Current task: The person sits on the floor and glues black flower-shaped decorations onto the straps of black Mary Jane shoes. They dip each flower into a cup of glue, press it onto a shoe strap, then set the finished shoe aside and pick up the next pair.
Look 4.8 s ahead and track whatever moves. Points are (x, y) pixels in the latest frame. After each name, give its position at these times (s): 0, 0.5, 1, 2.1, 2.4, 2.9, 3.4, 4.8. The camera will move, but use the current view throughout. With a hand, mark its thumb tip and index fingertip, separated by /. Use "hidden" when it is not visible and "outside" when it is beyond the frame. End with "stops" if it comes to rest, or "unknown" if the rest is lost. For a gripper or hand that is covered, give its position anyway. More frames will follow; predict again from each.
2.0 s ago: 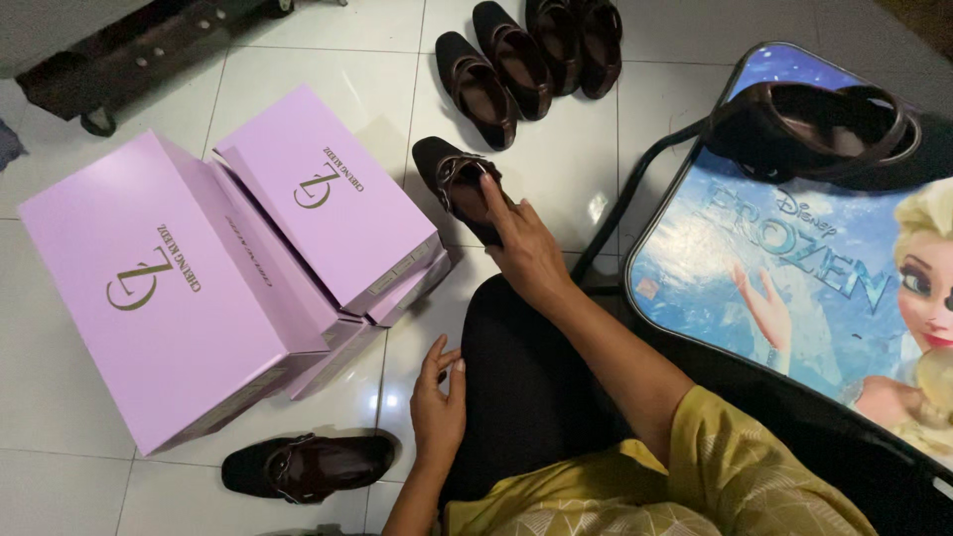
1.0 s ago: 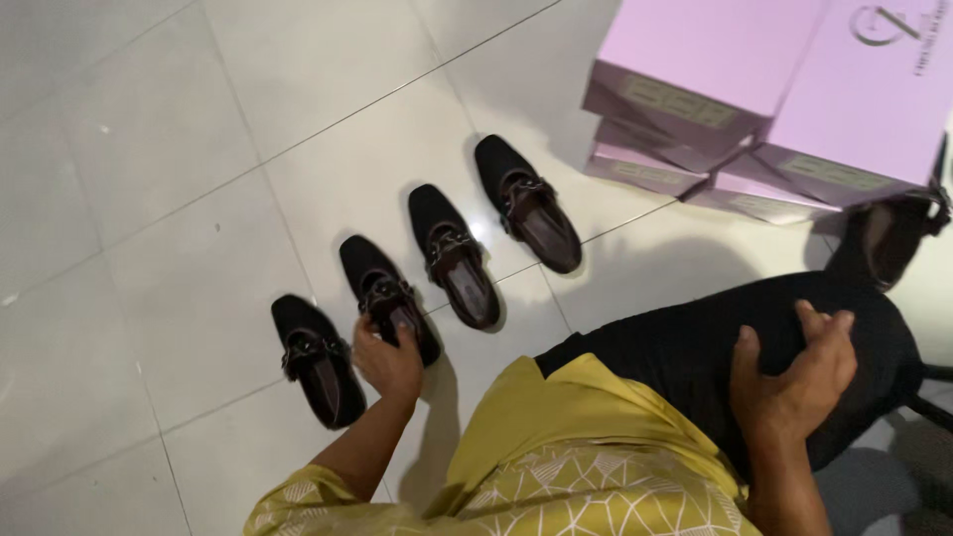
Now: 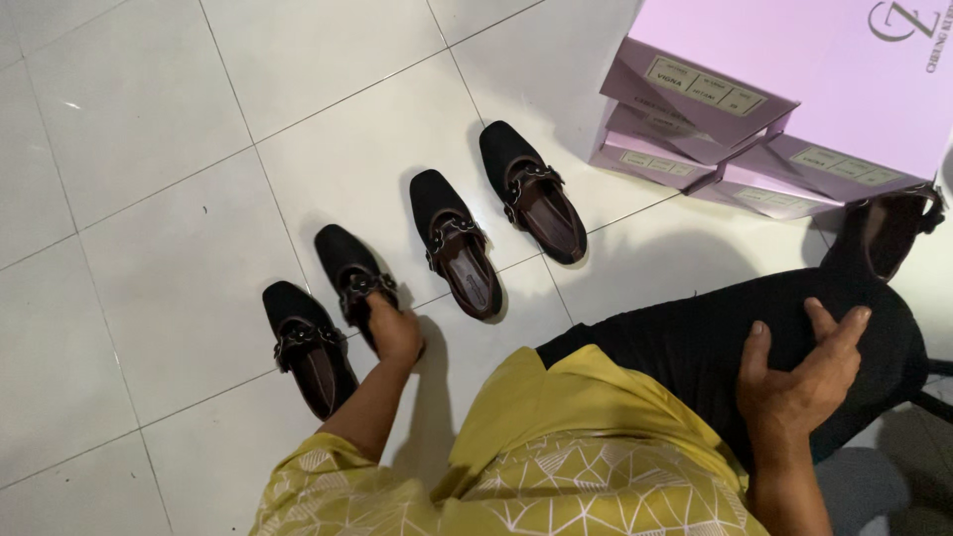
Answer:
black Mary Jane shoe with flowers: (533, 192) (533, 192) (533, 192) (468, 230) (464, 242) hidden hidden hidden
black Mary Jane shoe with flowers: (456, 244) (456, 244) (402, 269) (390, 270) (390, 270) hidden hidden hidden
black Mary Jane shoe with flowers: (363, 287) (350, 307) (350, 307) (350, 307) (350, 307) hidden hidden hidden
left hand: (404, 306)/(375, 286) (468, 285)/(405, 275) (396, 305)/(366, 286) (459, 250)/(416, 204) (496, 264)/(425, 233) outside outside outside
right hand: (762, 328)/(863, 318) (763, 330)/(863, 320) (769, 332)/(858, 324) (756, 327)/(855, 314) (759, 363)/(884, 365) outside outside outside

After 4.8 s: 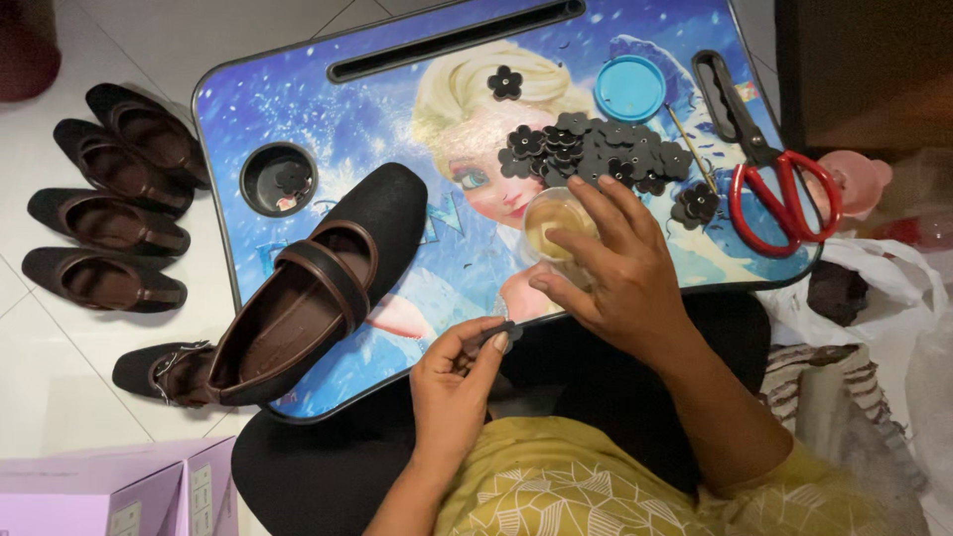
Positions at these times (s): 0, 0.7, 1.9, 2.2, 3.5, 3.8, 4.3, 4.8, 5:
black Mary Jane shoe with brown trim: (317, 286) (317, 286) (317, 286) (317, 286) (317, 286) (338, 277) (341, 308) (344, 312) (347, 314)
black flower decoration: (505, 333) (496, 330) (502, 348) (504, 348) (482, 319) (416, 323) (379, 358) stops
left hand: (502, 342)/(500, 323) (490, 342)/(480, 308) (480, 357)/(447, 304) (482, 360)/(450, 305) (389, 323)/(338, 299) (379, 325)/(352, 341) (393, 395)/(355, 373) (382, 380)/(370, 380) (374, 370)/(366, 384)
right hand: (537, 280)/(555, 230) (549, 297)/(578, 262) (546, 375)/(511, 354) (541, 383)/(506, 364) (505, 323)/(509, 259) (442, 330)/(438, 246) (401, 357)/(377, 265) (403, 361)/(382, 273) (398, 364)/(378, 277)

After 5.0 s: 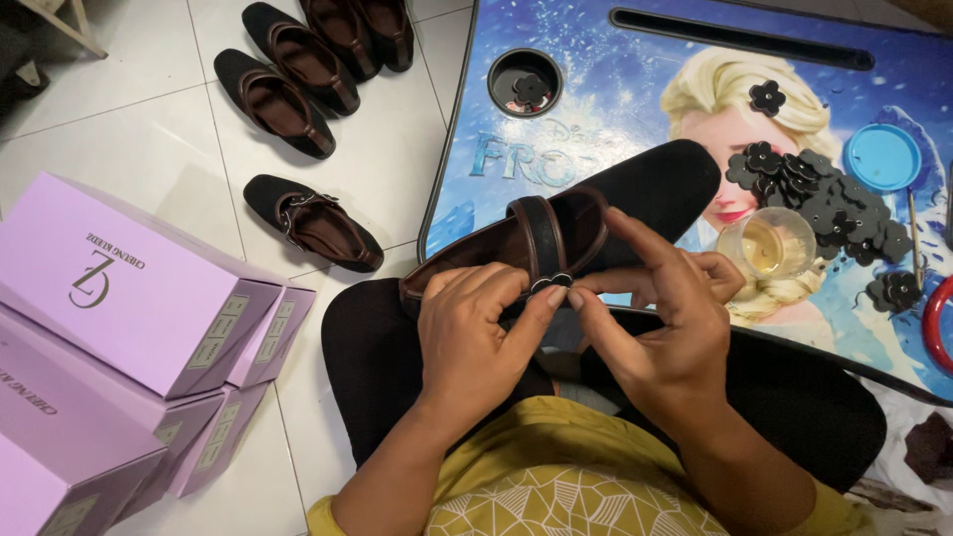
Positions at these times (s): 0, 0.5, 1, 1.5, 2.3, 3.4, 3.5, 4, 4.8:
black Mary Jane shoe with brown trim: (557, 234) (516, 202) (499, 211) (539, 209) (549, 192) stops
black flower decoration: (551, 289) (545, 248) (531, 248) (555, 254) (544, 141) stops
black flower decoration: (893, 290) (893, 290) (893, 290) (889, 308) (671, 342) (613, 337) (619, 339) (635, 348) (626, 350)
left hand: (561, 293)/(534, 303) (542, 249)/(520, 246) (525, 250)/(495, 249) (559, 216)/(529, 195) (618, 340)/(591, 276) (601, 339)/(600, 312) (603, 338)/(602, 309) (616, 349)/(620, 306) (605, 347)/(598, 290)
right hand: (576, 299)/(619, 214) (659, 350)/(743, 280) (889, 321)/outside (871, 299)/outside (687, 356)/(744, 292) (705, 315)/(753, 298) (698, 325)/(740, 305) (665, 378)/(655, 346) (659, 383)/(648, 349)

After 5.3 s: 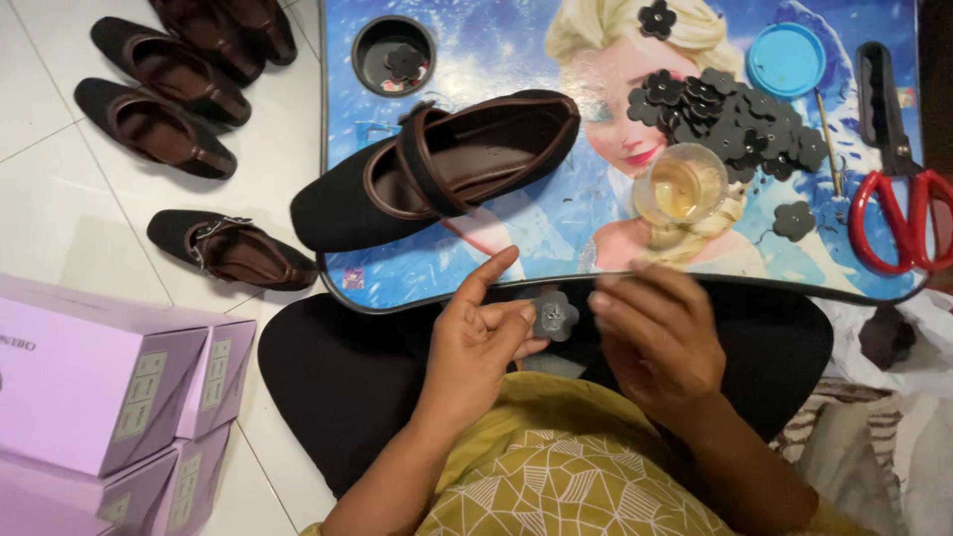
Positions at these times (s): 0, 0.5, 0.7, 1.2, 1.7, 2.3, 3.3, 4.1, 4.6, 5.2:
black Mary Jane shoe with brown trim: (435, 170) (435, 170) (439, 162) (418, 219) (411, 226) (414, 236) (440, 252) (435, 231) stops
black flower decoration: (415, 113) (415, 113) (419, 108) (388, 175) (381, 178) (384, 183) (421, 208) (407, 180) stops
black flower decoration: (554, 316) (502, 257) (468, 236) (442, 251) (426, 256) (423, 264) (463, 296) (463, 275) stops
black flower decoration: (794, 220) (794, 220) (794, 220) (794, 220) (794, 220) (794, 220) (794, 220) (784, 228) (693, 293) (550, 313)
left hand: (529, 314)/(514, 254) (456, 246)/(419, 209) (460, 224)/(442, 201) (456, 273)/(441, 234) (474, 267)/(444, 246) (465, 265)/(443, 259) (457, 293)/(424, 315) (442, 293)/(366, 260) (595, 366)/(585, 304) (547, 321)/(548, 304)
right hand: (604, 319)/(601, 298) (546, 259)/(568, 187) (519, 232)/(532, 144) (499, 244)/(501, 140) (497, 247)/(483, 146) (488, 260)/(477, 165) (818, 241)/(910, 202) (771, 237)/(861, 149) (711, 298)/(791, 211) (610, 234)/(648, 186)

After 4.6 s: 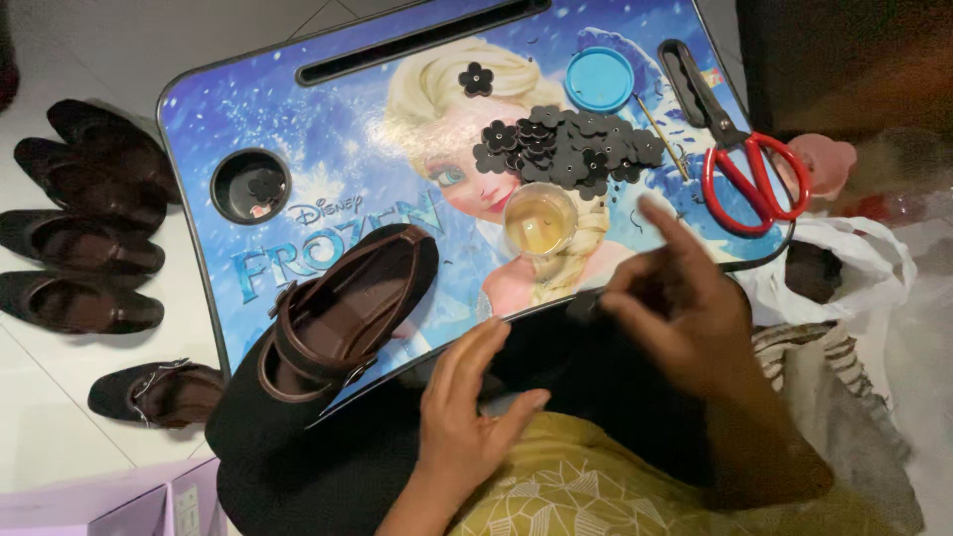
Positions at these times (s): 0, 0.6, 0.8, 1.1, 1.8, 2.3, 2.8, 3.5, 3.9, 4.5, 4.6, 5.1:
black flower decoration: (587, 307) (478, 361) (478, 359) (460, 355) (477, 365) (471, 374) (466, 387) (391, 373) (343, 343) stops
left hand: (531, 399)/(500, 346) (478, 369)/(474, 353) (477, 370)/(472, 352) (462, 369)/(455, 344) (470, 373)/(453, 326) (462, 377)/(439, 327) (451, 389)/(432, 335) (362, 391)/(346, 351) (314, 350)/(288, 301) (351, 344)/(293, 296) stops
right hand: (611, 302)/(644, 206) (506, 271)/(521, 220) (513, 269)/(533, 225) (535, 298)/(559, 257) (522, 383)/(489, 362) (520, 385)/(482, 374) (521, 371)/(496, 355) (436, 350)/(396, 285) (382, 322)/(328, 253) (365, 329)/(290, 278) (365, 330)/(292, 279) (367, 328)/(303, 272)

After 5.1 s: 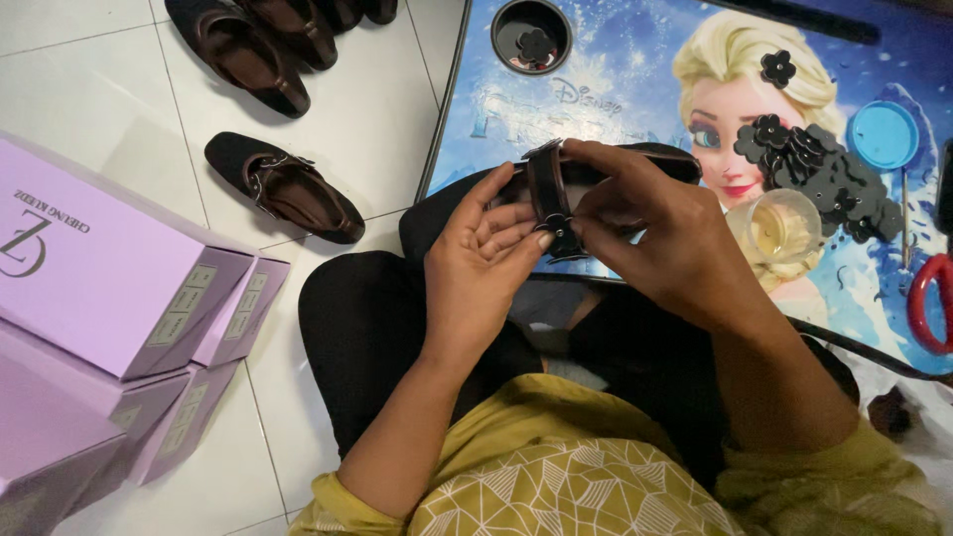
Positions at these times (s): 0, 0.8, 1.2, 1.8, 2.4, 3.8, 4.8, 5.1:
black flower decoration: (542, 150) (545, 150) (546, 162) (561, 161) stops
black flower decoration: (557, 231) (549, 227) (541, 246) (551, 238) stops
black flower decoration: hidden hidden hidden (818, 222) (641, 346) (619, 335) (623, 363) (617, 338)
left hand: (544, 237)/(509, 168) (529, 237)/(499, 173) (498, 238)/(467, 177) (461, 247)/(400, 187) (639, 353)/(638, 339) (606, 334)/(595, 270) (601, 352)/(607, 298) (553, 297)/(549, 279)
right hand: (580, 230)/(576, 146) (552, 252)/(575, 127) (607, 280)/(719, 175) (813, 224)/(939, 163) (722, 307)/(777, 260) (657, 369)/(650, 338) (654, 352)/(683, 336) (645, 344)/(689, 292)

